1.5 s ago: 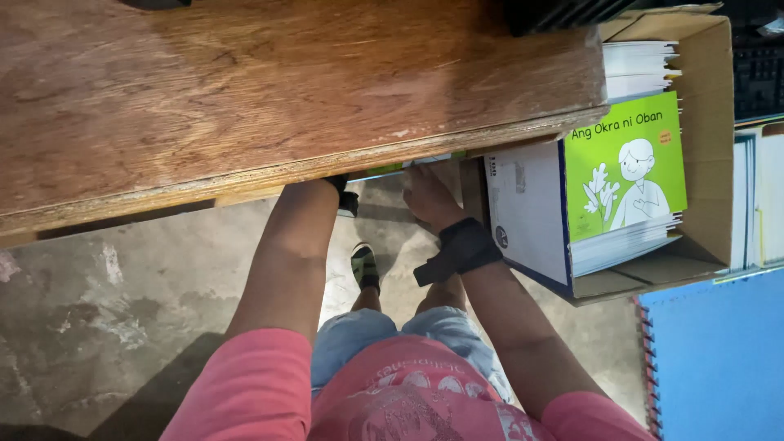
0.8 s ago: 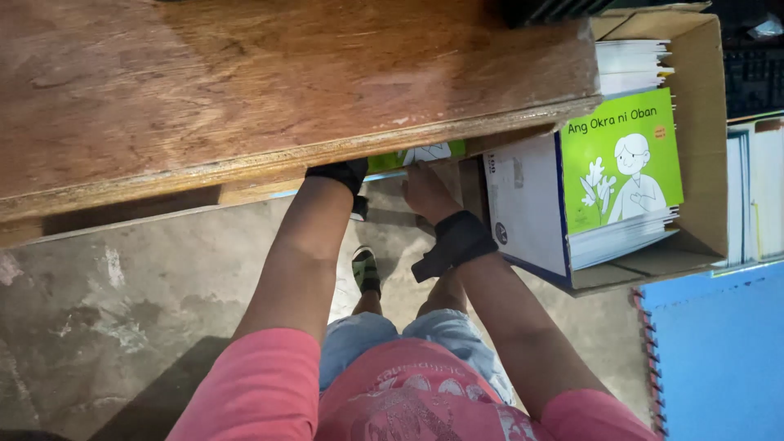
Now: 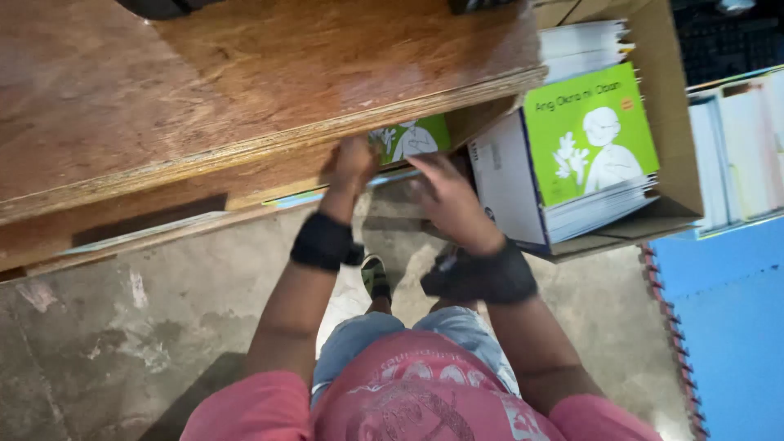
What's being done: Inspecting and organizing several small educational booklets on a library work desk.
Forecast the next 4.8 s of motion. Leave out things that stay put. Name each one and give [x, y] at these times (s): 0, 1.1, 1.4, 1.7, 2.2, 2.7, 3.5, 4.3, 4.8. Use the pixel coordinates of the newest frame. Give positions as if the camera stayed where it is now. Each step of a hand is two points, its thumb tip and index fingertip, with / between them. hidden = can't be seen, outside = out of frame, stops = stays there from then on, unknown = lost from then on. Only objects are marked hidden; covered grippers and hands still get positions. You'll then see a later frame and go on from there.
green Ang Okra ni Oban booklet: [590, 134] [559, 147] [581, 199] [472, 188] [412, 222] [430, 208] [374, 214] [367, 209] [386, 210]
left hand: [377, 144]/[370, 122] [494, 175]/[520, 157] [466, 234]/[500, 224] [444, 260]/[452, 219] [427, 296]/[418, 235] [373, 268]/[381, 223] [274, 274]/[223, 221] [364, 281]/[354, 243] [379, 281]/[374, 241]
right hand: [418, 187]/[412, 161] [635, 186]/[660, 165] [688, 207]/[624, 154] [553, 220]/[538, 174] [435, 272]/[437, 201] [462, 231]/[458, 190] [481, 235]/[478, 173] [362, 286]/[381, 183] [372, 295]/[399, 186]

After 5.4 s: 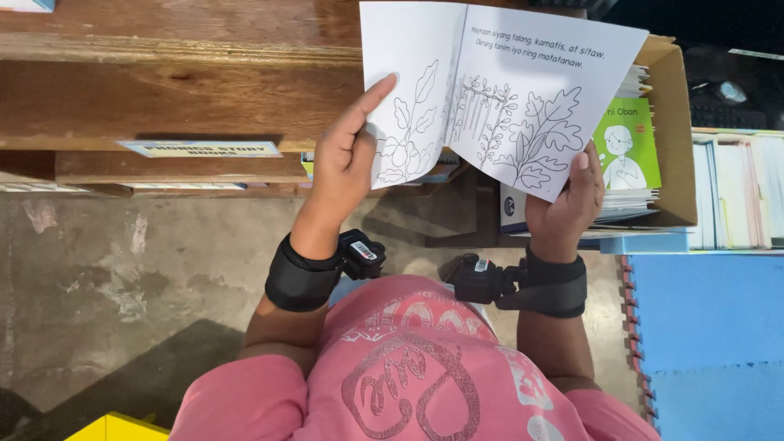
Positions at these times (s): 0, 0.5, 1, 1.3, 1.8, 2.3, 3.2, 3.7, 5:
green Ang Okra ni Oban booklet: [472, 98] [466, 111] [469, 103] [474, 94] [467, 91] [463, 99] [480, 95] [461, 153] [449, 148]
left hand: [363, 135]/[389, 82] [442, 169]/[445, 111] [465, 183]/[458, 113] [390, 143]/[394, 81] [344, 131]/[361, 75] [459, 188]/[456, 120] [361, 123]/[363, 75] [405, 174]/[405, 140] [407, 134]/[406, 127]
right hand: [589, 155]/[568, 123] [473, 181]/[489, 123] [444, 200]/[473, 117] [528, 158]/[531, 131] [587, 153]/[588, 122] [435, 205]/[470, 113] [584, 161]/[616, 110] [530, 170]/[525, 147] [459, 166]/[464, 150]

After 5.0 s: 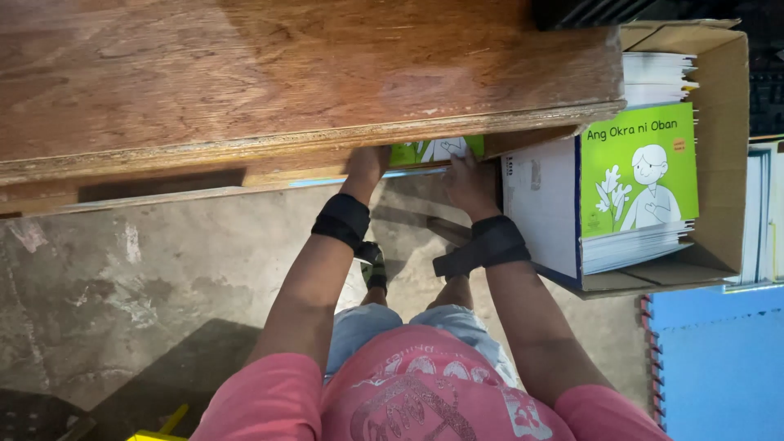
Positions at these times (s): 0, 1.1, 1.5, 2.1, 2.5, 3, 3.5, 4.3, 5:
green Ang Okra ni Oban booklet: [435, 149] [435, 131] [401, 109] stops
green Ang Okra ni Oban booklet: [638, 169] [638, 169] [596, 136] [647, 188] [542, 159] [435, 181] [466, 182] [439, 173] [421, 170]
left hand: [386, 137]/[384, 127] [433, 164]/[428, 124] [570, 205]/[592, 168] [570, 220]/[619, 207] [470, 265]/[517, 240] [443, 327]/[443, 266] [383, 293]/[382, 243] [326, 267]/[315, 233] [427, 321]/[397, 252]
right hand: [445, 176]/[452, 155] [470, 186]/[480, 145] [660, 261]/[715, 232] [729, 297]/[698, 241] [563, 267]/[603, 210] [427, 340]/[462, 232] [505, 286]/[507, 216] [507, 281]/[507, 228] [420, 316]/[447, 242]

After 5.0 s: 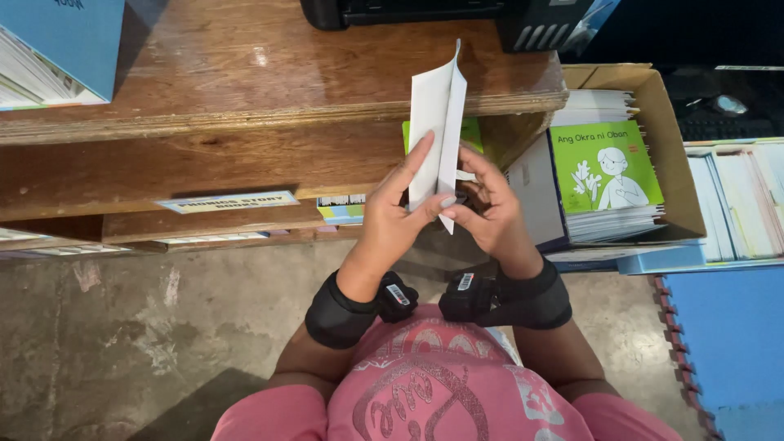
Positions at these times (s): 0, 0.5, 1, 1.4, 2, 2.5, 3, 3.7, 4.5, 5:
green Ang Okra ni Oban booklet: [439, 135] [441, 139] [457, 128] [444, 135] [453, 137] [460, 134] [456, 118] [437, 126] [451, 111] [455, 196]
left hand: [450, 199]/[428, 136] [431, 193]/[426, 137] [368, 175]/[380, 127] [451, 201]/[431, 138] [450, 199]/[433, 137] [403, 182]/[409, 141] [353, 173]/[365, 125] [449, 198]/[430, 134] [334, 164]/[323, 113] [394, 208]/[393, 181]
right hand: [445, 211]/[460, 150] [450, 213]/[464, 151] [554, 170]/[534, 143] [448, 214]/[463, 145] [448, 212]/[470, 144] [488, 191]/[502, 152] [545, 173]/[574, 129] [431, 218]/[453, 134] [538, 172]/[560, 131] [512, 213]/[515, 184]

